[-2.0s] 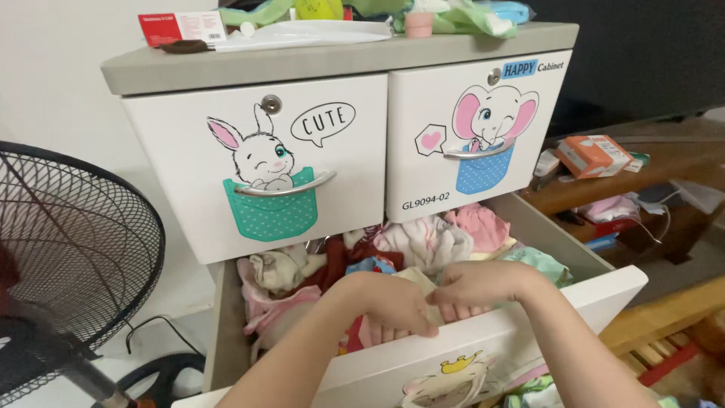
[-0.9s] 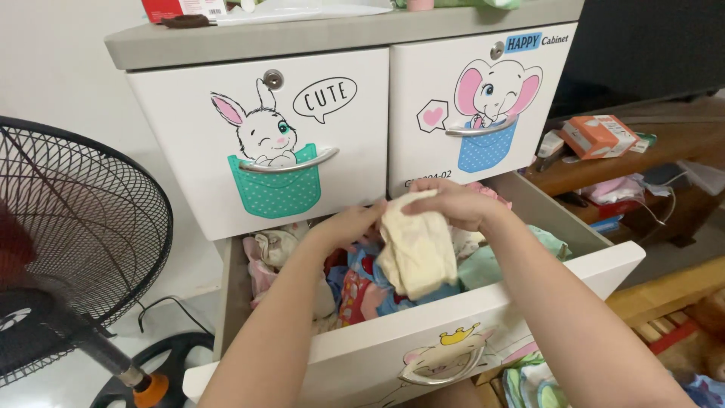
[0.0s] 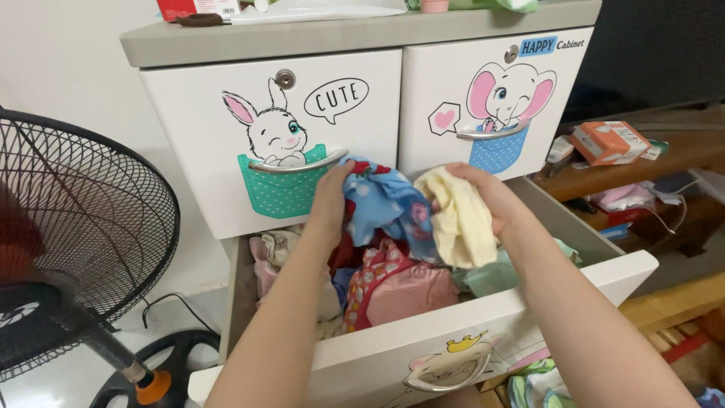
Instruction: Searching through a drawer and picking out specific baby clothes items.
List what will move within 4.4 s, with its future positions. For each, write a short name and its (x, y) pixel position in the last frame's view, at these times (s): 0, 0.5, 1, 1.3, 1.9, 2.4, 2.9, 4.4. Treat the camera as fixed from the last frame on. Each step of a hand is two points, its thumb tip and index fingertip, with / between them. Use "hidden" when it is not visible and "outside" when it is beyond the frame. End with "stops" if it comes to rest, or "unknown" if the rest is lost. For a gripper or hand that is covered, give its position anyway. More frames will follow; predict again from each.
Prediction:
pale yellow baby garment: (458, 220) (414, 288) stops
blue strawberry-print shorts: (385, 207) (384, 206) (404, 213) (385, 203) (370, 229) (376, 214) (364, 209) (375, 248)
left hand: (348, 165)/(362, 166) (343, 165)/(361, 169) (379, 174)/(383, 174) (370, 195)/(364, 182) (371, 185)/(366, 164) (397, 142)/(364, 130) (363, 160)/(380, 130) (378, 237)/(382, 231)
right hand: (454, 162)/(431, 174) (402, 219)/(391, 202) (417, 164)/(411, 140) (439, 142)/(427, 130) (392, 207)/(386, 194) (397, 135)/(392, 135) (391, 146)/(398, 120) (403, 254)/(395, 239)

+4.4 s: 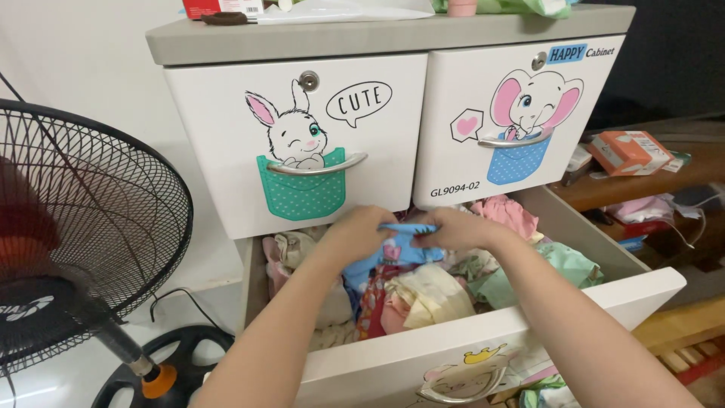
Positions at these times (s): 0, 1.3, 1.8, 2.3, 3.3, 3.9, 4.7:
blue strawberry-print shorts: (391, 252) (414, 280) (414, 280) (414, 280) (414, 280) (414, 280) hidden
blue ruffled strawberry-print top: hidden outside outside outside outside (479, 187) (412, 274)
left hand: (393, 241)/(397, 234) (554, 192)/(526, 153) (713, 317)/(699, 283) outside outside (453, 169)/(450, 163) (398, 261)/(389, 249)
right hand: (418, 258)/(410, 244) (550, 164)/(522, 165) outside/(710, 285) outside outside (506, 168)/(496, 148) (427, 248)/(424, 227)

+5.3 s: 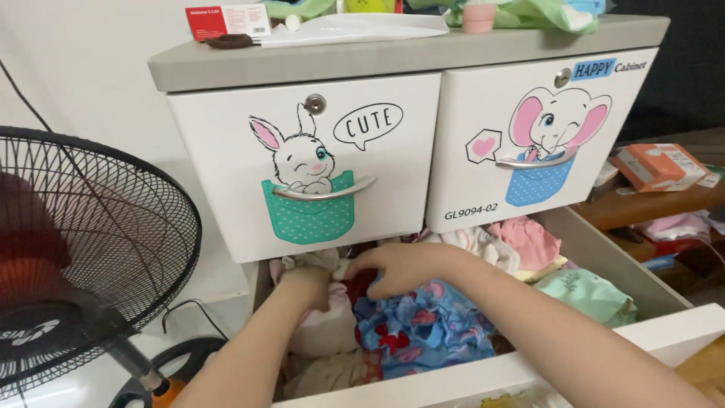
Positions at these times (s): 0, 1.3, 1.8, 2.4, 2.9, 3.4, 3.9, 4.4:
white cloth with pink trim: (323, 323) (327, 287) (348, 268) (343, 253) (343, 253) (343, 253) (342, 257) (341, 260)
cream patterned bib: (315, 262) (315, 262) (315, 262) (302, 268) (309, 322) (311, 304) (335, 276) (354, 306)
left hand: (323, 311)/(322, 287) (347, 355)/(346, 344) (322, 316)/(329, 300) (301, 315)/(305, 298) (317, 303)/(313, 286) (328, 271)/(321, 276) (330, 354)/(329, 347) (337, 346)/(338, 337)
right hand: (373, 298)/(347, 279) (357, 275)/(330, 268) (380, 237)/(380, 225) (348, 301)/(341, 295) (350, 324)/(344, 319) (332, 314)/(331, 301) (354, 241)/(352, 253) (367, 299)/(357, 290)

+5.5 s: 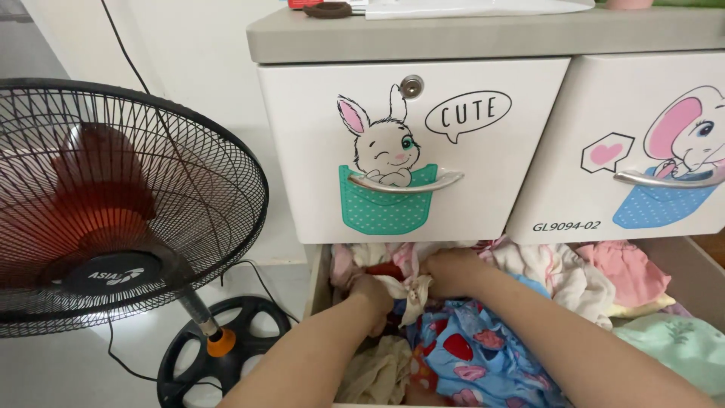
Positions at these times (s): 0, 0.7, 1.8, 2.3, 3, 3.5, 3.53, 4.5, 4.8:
white cloth with pink trim: (425, 252) (424, 256) hidden (426, 288) (426, 288) (426, 288) (426, 288) (417, 269) (416, 263)
cream patterned bib: (406, 292) (401, 294) (399, 226) (381, 253) (371, 223) (361, 270) (361, 272) (370, 257) hidden
left hand: (367, 329)/(370, 313) (375, 339)/(373, 326) (360, 192)/(369, 200) (340, 196)/(357, 217) (369, 205)/(346, 171) (364, 259)/(349, 241) (363, 259)/(349, 241) (355, 242)/(356, 242) (383, 233)/(392, 216)
right hand: (425, 295)/(427, 284) (429, 292)/(429, 283) (433, 252)/(421, 251) (425, 210)/(420, 173) (414, 219)/(403, 218) (398, 261)/(392, 251) (398, 263)/(392, 251) (431, 265)/(431, 222) (441, 262)/(440, 242)

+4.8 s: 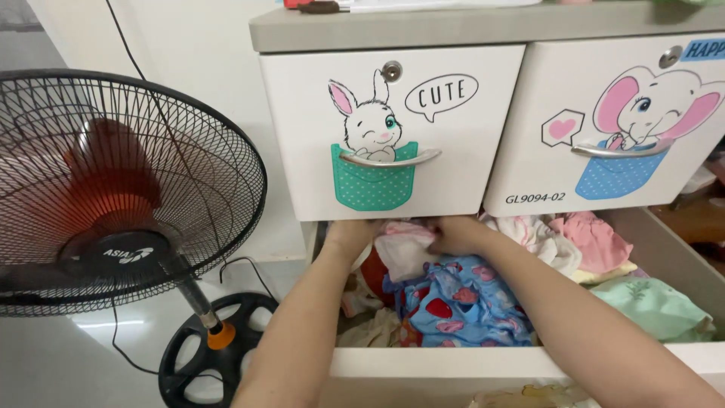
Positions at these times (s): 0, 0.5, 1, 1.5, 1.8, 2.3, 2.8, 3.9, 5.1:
white cloth with pink trim: (404, 249) (412, 248) (397, 260) (419, 309) (413, 302) (424, 288) hidden hidden hidden
rust-red hat with antlers: (374, 274) (374, 274) (374, 274) (413, 251) (418, 248) (385, 258) (401, 288) (389, 297) (373, 311)
pink hat with clear face shield: hidden hidden hidden hidden hidden hidden hidden (447, 230) (458, 132)
left hand: (374, 226)/(383, 210) (382, 223)/(366, 209) (365, 242)/(365, 220) (388, 263)/(392, 236) (404, 261)/(395, 238) (361, 259)/(375, 237) (363, 254)/(382, 245) (378, 232)/(377, 228) (394, 148)/(383, 100)
right hand: (430, 252)/(429, 233) (438, 231)/(442, 219) (417, 264)/(414, 240) (451, 306)/(441, 298) (448, 306)/(440, 300) (461, 280)/(463, 276) (425, 224)/(426, 217) (500, 195)/(483, 186) (688, 176)/(631, 166)

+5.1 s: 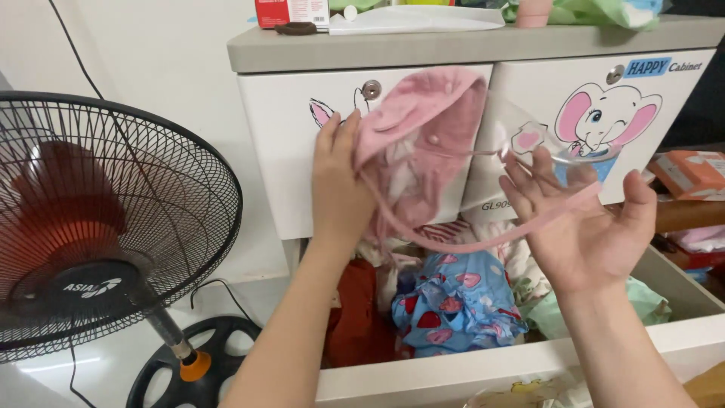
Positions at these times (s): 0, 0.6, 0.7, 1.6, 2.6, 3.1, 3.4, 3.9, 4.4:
pink hat with clear face shield: (428, 142) (392, 207) (391, 204) (443, 189) (427, 150) (624, 75) (627, 103) (565, 163) (514, 139)
dusty rose cloth item: hidden hidden hidden hidden hidden hidden hidden (441, 258) (425, 208)
left hand: (368, 159)/(355, 113) (377, 164)/(393, 144) (386, 161)/(397, 138) (359, 190)/(373, 141) (421, 177)/(415, 138) (448, 202)/(442, 168) (443, 261)/(448, 253) (449, 251)/(464, 243) (450, 146)/(473, 129)
right hand: (628, 175)/(581, 167) (435, 252)/(451, 185) (424, 255)/(431, 196) (505, 155)/(488, 145) (462, 148)/(426, 139) (627, 83)/(614, 53) (626, 115)/(605, 107) (562, 191)/(545, 178) (497, 215)/(489, 156)

